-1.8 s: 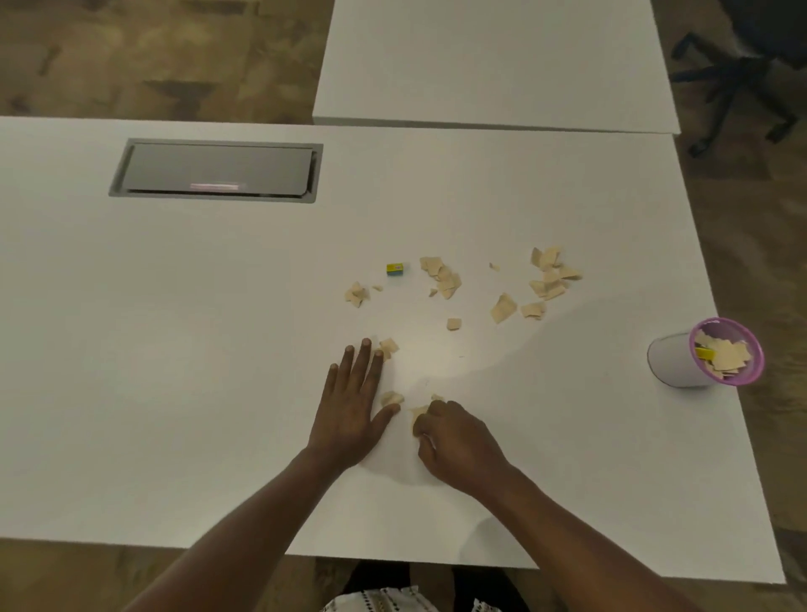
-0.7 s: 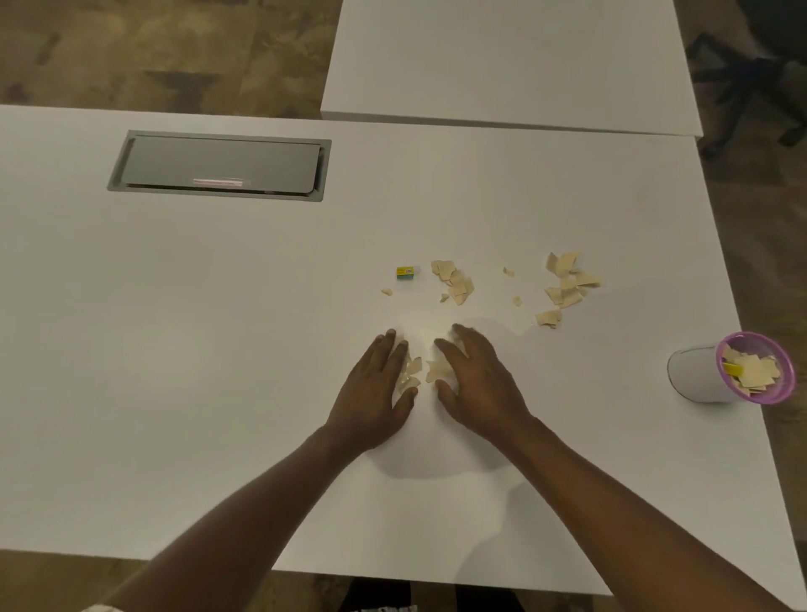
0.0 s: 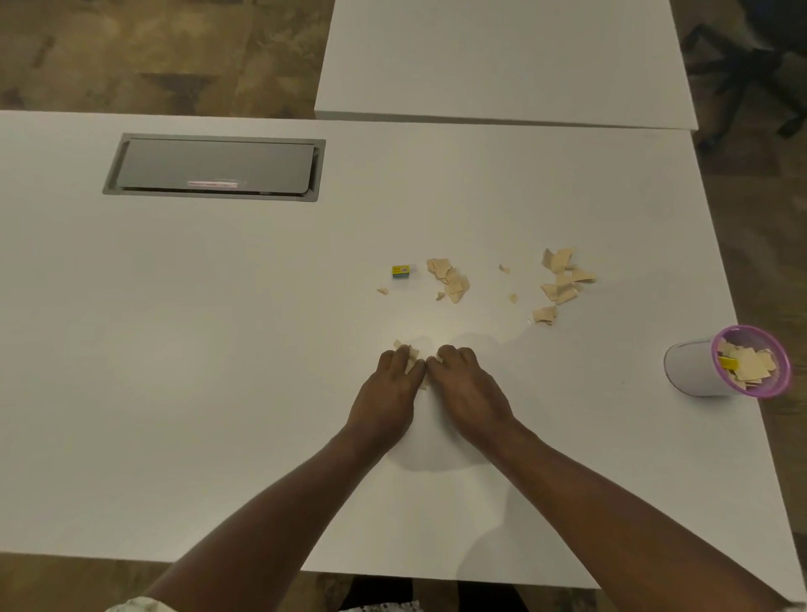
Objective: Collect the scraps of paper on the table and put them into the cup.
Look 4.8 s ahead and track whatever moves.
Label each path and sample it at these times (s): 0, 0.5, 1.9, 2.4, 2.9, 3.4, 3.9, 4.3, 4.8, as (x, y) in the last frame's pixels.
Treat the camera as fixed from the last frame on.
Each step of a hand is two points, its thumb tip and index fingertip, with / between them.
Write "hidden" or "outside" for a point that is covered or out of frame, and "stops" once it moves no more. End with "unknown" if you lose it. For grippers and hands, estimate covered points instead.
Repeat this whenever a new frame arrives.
small bunch of beige paper scraps: (410, 355) hidden (764, 360) (765, 372) hidden hidden hidden hidden hidden
small bunch of beige paper scraps: (429, 372) (434, 365) (781, 364) (777, 373) hidden hidden hidden hidden hidden
cluster of beige paper scraps: (449, 279) (449, 279) (449, 279) (449, 279) (449, 279) (449, 279) (449, 279) (449, 279) (456, 301)
large bunch of beige paper scraps: (562, 280) (562, 280) (562, 280) (562, 280) (562, 280) (562, 280) (562, 280) (552, 280) (529, 317)
left hand: (405, 394)/(419, 369) (408, 378)/(411, 374) (749, 351)/(758, 354) (739, 373)/(754, 351) (720, 407)/(710, 373) (694, 386)/(704, 337) (470, 324)/(440, 287) (439, 317)/(394, 281) (465, 304)/(460, 261)
right hand: (441, 380)/(434, 370) (457, 366)/(452, 373) (804, 373)/(788, 361) (782, 385)/(788, 356) (719, 412)/(720, 375) (731, 370)/(744, 337) (562, 324)/(577, 279) (541, 319)/(553, 286) (545, 286)/(545, 238)

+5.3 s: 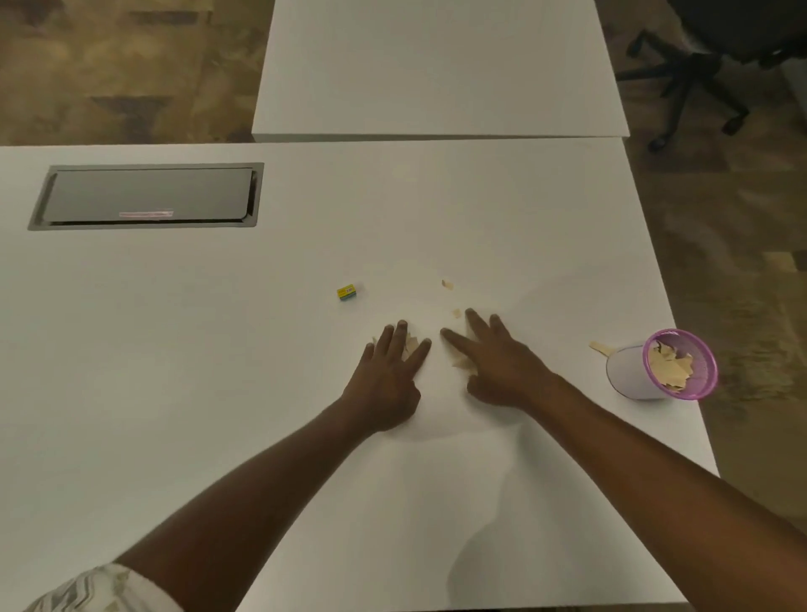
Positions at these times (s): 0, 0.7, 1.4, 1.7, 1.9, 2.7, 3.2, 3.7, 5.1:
cluster of beige paper scraps: (409, 343) (419, 386) (488, 349) (611, 343) (677, 345) (693, 363) (691, 365) (691, 365) hidden
large bunch of beige paper scraps: (462, 356) (465, 369) (551, 359) (665, 358) (694, 356) (697, 375) (674, 368) stops
left hand: (408, 381)/(424, 335) (398, 388)/(407, 385) (470, 348)/(490, 340) (590, 340)/(609, 330) (650, 339)/(673, 326) (677, 363)/(712, 348) (643, 401)/(653, 365) (629, 390)/(643, 350) (399, 357)/(370, 313)
right hand: (474, 376)/(447, 327) (477, 381)/(474, 382) (557, 357)/(554, 350) (684, 363)/(678, 344) (717, 366)/(713, 349) (711, 384)/(702, 367) (665, 407)/(675, 375) (670, 397)/(689, 365) (454, 344)/(454, 299)

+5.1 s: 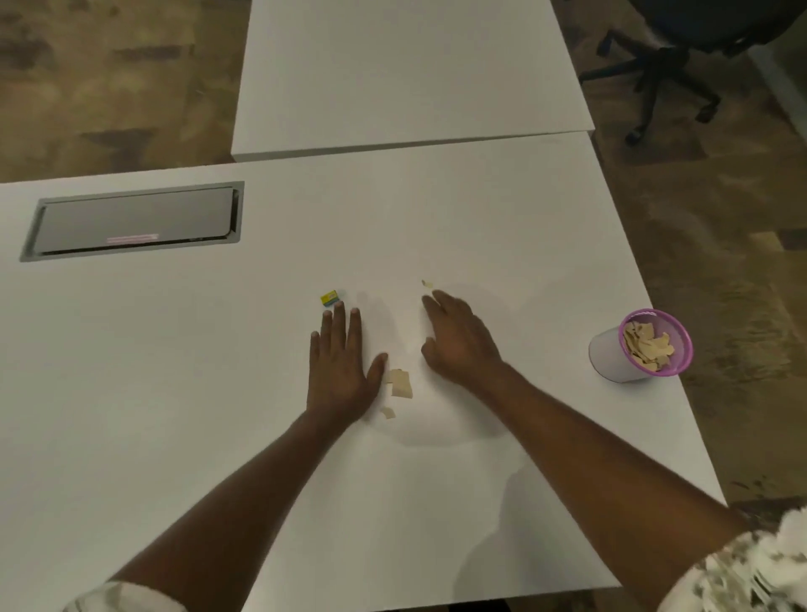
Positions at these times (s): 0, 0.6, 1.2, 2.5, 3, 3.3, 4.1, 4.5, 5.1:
small yellow and blue block: (330, 298) (352, 338) (375, 381) (480, 355) hidden hidden (637, 328) stops
broad beige paper scrap: (400, 382) (400, 382) (395, 373) (554, 346) (666, 339) (657, 341) stops
small beige paper scrap: hidden hidden hidden hidden hidden hidden hidden (460, 414) (423, 381)
left hand: (381, 355)/(351, 316) (373, 378)/(368, 341) (366, 398)/(368, 369) (464, 359)/(485, 341) (644, 325)/(652, 326) (630, 332)/(640, 332) (493, 404)/(476, 369) (388, 423)/(337, 388) (383, 413)/(372, 384)
right hand: (434, 339)/(432, 296) (451, 370)/(439, 347) (401, 401)/(385, 367) (565, 348)/(567, 341) (678, 340)/(672, 328) (681, 337)/(672, 320) (518, 401)/(518, 380) (432, 460)/(479, 412) (439, 374)/(451, 331)

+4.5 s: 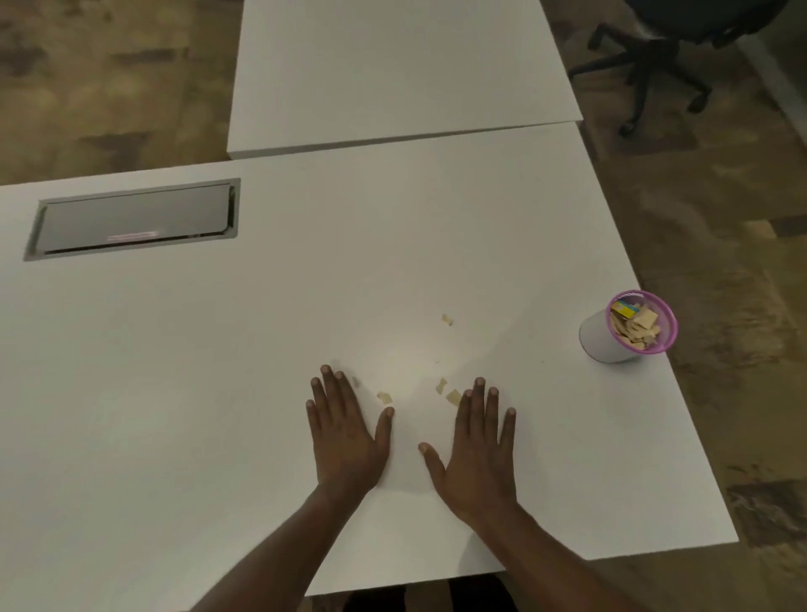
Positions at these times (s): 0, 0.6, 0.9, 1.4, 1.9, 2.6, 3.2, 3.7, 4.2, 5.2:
few beige paper bits: (383, 397) (384, 397) (385, 397) hidden hidden (528, 323) (645, 319) hidden hidden hidden
small beige paper scrap: (454, 397) (418, 367) (420, 366) (423, 365) (426, 364) (562, 331) (661, 324) (645, 326) hidden hidden
left hand: (384, 407)/(334, 375) (380, 399)/(369, 372) (375, 400)/(377, 377) (368, 407)/(377, 398) (372, 375)/(380, 373) (515, 314)/(514, 321) (629, 307)/(631, 318) (615, 321)/(608, 326) (413, 383)/(407, 367) (348, 393)/(335, 356)
right hand: (428, 441)/(473, 395) (433, 360)/(445, 318) (415, 392)/(402, 366) (419, 385)/(413, 390) (435, 363)/(430, 359) (571, 332)/(570, 323) (676, 328)/(663, 315) (661, 329)/(654, 314) (463, 363)/(457, 337) (454, 383)/(444, 366)

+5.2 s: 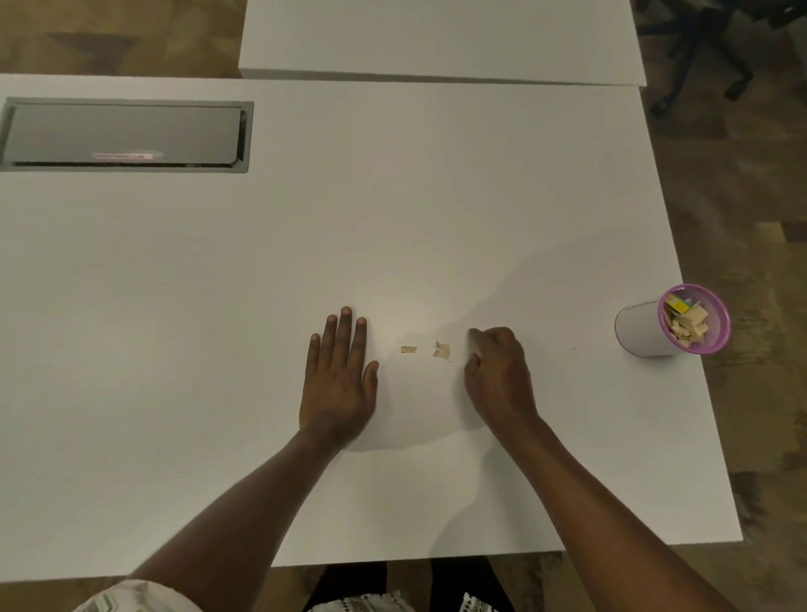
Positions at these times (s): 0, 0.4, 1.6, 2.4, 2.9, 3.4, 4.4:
pinch of tiny paper scraps: (440, 351) (440, 351) (440, 351) (441, 346) (441, 342) (539, 324) (690, 316)
right hand: (483, 362)/(473, 344) (457, 393)/(479, 352) (411, 358)/(431, 328) (428, 348)/(413, 348) (439, 333)/(439, 330) (545, 318)/(548, 313) (703, 325)/(704, 316)

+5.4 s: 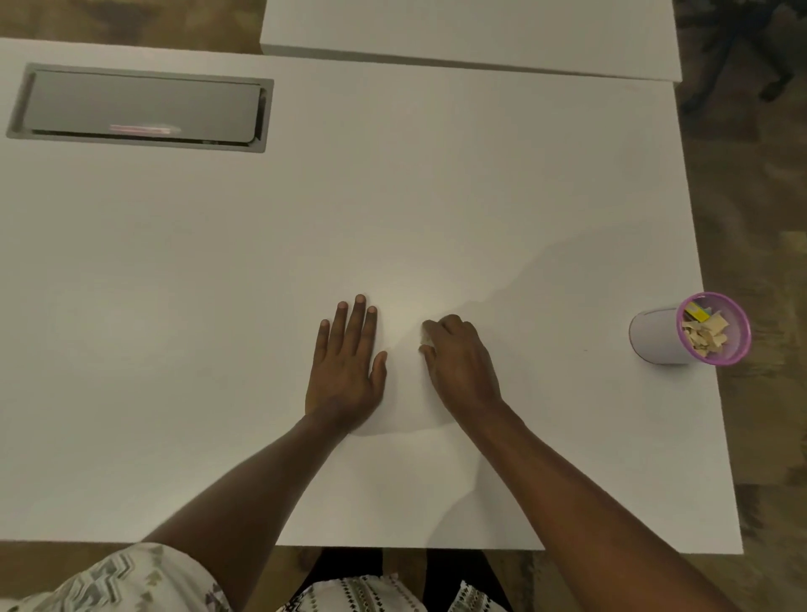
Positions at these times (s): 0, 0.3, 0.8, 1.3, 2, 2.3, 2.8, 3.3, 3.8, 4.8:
tiny beige paper scrap: (425, 338) (425, 333) (426, 325) (488, 333) (711, 327) (712, 327) hidden hidden hidden hidden
right hand: (432, 352)/(431, 338) (449, 351)/(433, 349) (441, 325)/(439, 329) (493, 321)/(489, 319) (721, 334)/(715, 331) (722, 340)/(723, 335) (481, 366)/(487, 341) (430, 363)/(424, 331) (414, 336)/(409, 320) (412, 320)/(412, 324)

